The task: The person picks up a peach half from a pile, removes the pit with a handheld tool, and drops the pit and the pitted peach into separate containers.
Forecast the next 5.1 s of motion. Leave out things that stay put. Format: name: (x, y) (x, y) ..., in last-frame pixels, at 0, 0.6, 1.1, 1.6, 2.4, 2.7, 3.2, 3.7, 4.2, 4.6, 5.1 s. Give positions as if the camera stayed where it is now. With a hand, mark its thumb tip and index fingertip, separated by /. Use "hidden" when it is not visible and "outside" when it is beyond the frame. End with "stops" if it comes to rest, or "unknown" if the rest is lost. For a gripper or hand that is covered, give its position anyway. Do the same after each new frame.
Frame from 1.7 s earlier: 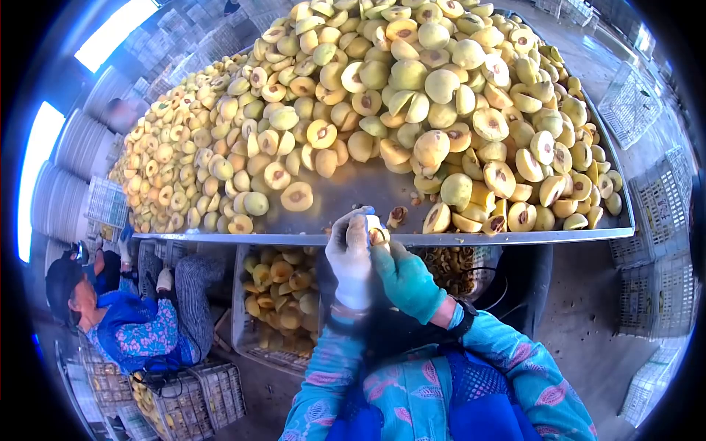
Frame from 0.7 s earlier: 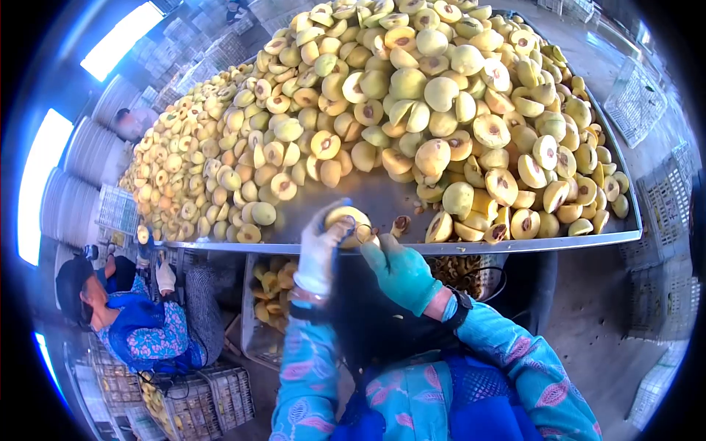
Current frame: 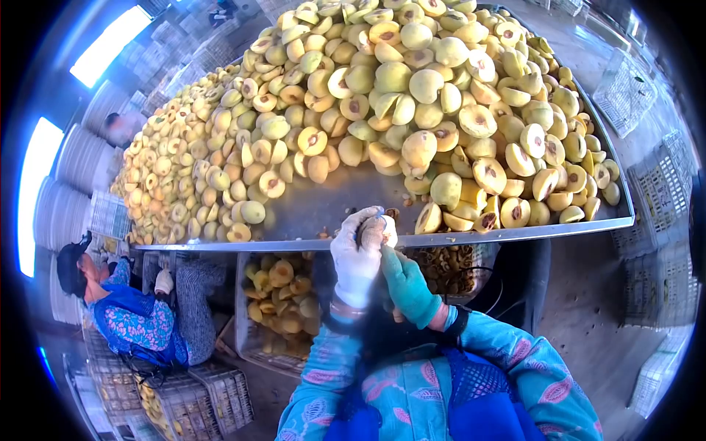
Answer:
wooden-handled pitting tool: (392, 284) (388, 301) (406, 298) (354, 251) (410, 289) (386, 282) (382, 234) (410, 260) (378, 245) (379, 247) (395, 288)
yellow peach half: (383, 232) (371, 250) hidden hidden hidden hidden hidden hidden hidden hidden hidden
yellow peach half: (238, 233) (238, 233) (210, 230) (340, 240) hidden hidden hidden hidden hidden hidden hidden
greenish-yellow peach half: (253, 212) (253, 212) (253, 212) (253, 212) (253, 212) (269, 210) (349, 200) (384, 211) (365, 231) (371, 235) (313, 268)
left hand: (376, 218)/(374, 208) (349, 231)/(364, 223) (243, 226)/(229, 220) (330, 237)/(328, 223) (271, 247)/(255, 229) (270, 212)/(262, 195) (339, 191)/(326, 185) (376, 221)/(379, 186) (355, 221)/(356, 207) (353, 219)/(360, 212) (309, 254)/(307, 246)
right hand: (384, 248)/(373, 260) (377, 263)/(375, 298) (398, 268)/(394, 291) (347, 256)/(356, 254) (400, 262)/(398, 286) (377, 258)/(375, 286) (380, 238)/(376, 246) (400, 212)/(393, 224) (375, 249)/(384, 245) (372, 254)/(374, 253) (392, 258)/(391, 285)

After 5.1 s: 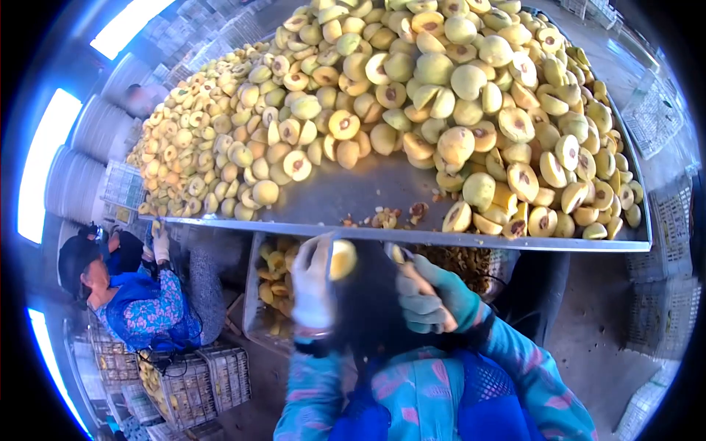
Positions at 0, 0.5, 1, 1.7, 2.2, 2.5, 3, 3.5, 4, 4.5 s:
wooden-handled pitting tool: (422, 287) (397, 252) (402, 233) (401, 291) (423, 284) (380, 210) (400, 228) (406, 237) (413, 288) (430, 298)
yellow peach half: (297, 165) (307, 177) (394, 223) (371, 241) hidden hidden hidden hidden hidden hidden
yellow peach half: hidden hidden hidden hidden hidden (330, 187) (388, 220) (403, 226) (413, 232) hidden
yellow peach half: hidden hidden hidden hidden hidden (356, 176) (380, 198) stops
left hand: (334, 243)/(333, 234) (312, 172)/(296, 162) (390, 212)/(389, 198) (354, 232)/(365, 227) (317, 147)/(307, 137) (316, 190)/(319, 172) (375, 204)/(381, 191) (393, 210)/(394, 204) (409, 218)/(411, 210) (358, 201)/(337, 189)
right hand: (422, 255)/(419, 284) (396, 238)/(394, 254) (399, 239)/(403, 245) (400, 253)/(398, 292) (415, 250)/(406, 278) (378, 217)/(384, 223) (404, 238)/(413, 239) (401, 249)/(399, 247) (411, 246)/(392, 268) (427, 266)/(418, 288)

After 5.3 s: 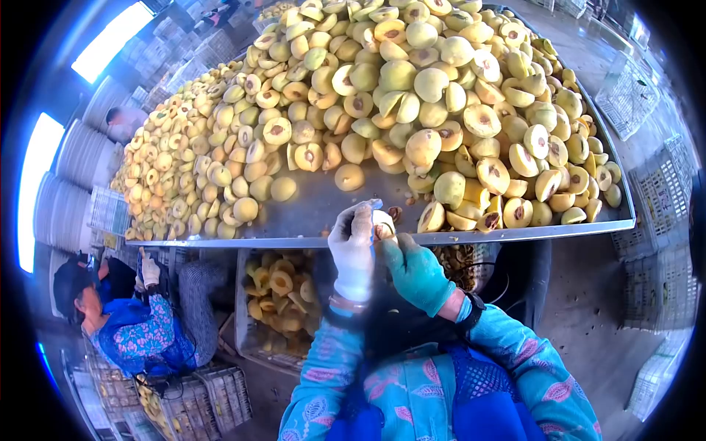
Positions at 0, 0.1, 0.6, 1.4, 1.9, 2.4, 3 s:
wooden-handled pitting tool: (386, 237) (388, 245) (418, 296) (399, 236) (398, 227) (403, 277) (419, 285)
orange-yellow peach half: (349, 178) (349, 178) (349, 178) (383, 209) (391, 215) (395, 220) (300, 269)
left hand: (364, 205)/(371, 202) (373, 210)/(378, 207) (299, 234)/(287, 224) (359, 189)/(389, 185) (372, 204)/(373, 193) (381, 210)/(381, 196) (291, 244)/(288, 240)
right hand: (385, 244)/(392, 247) (386, 247)/(386, 257) (406, 264)/(402, 286) (392, 242)/(396, 241) (397, 236)/(402, 244) (397, 232)/(386, 252) (413, 257)/(406, 285)

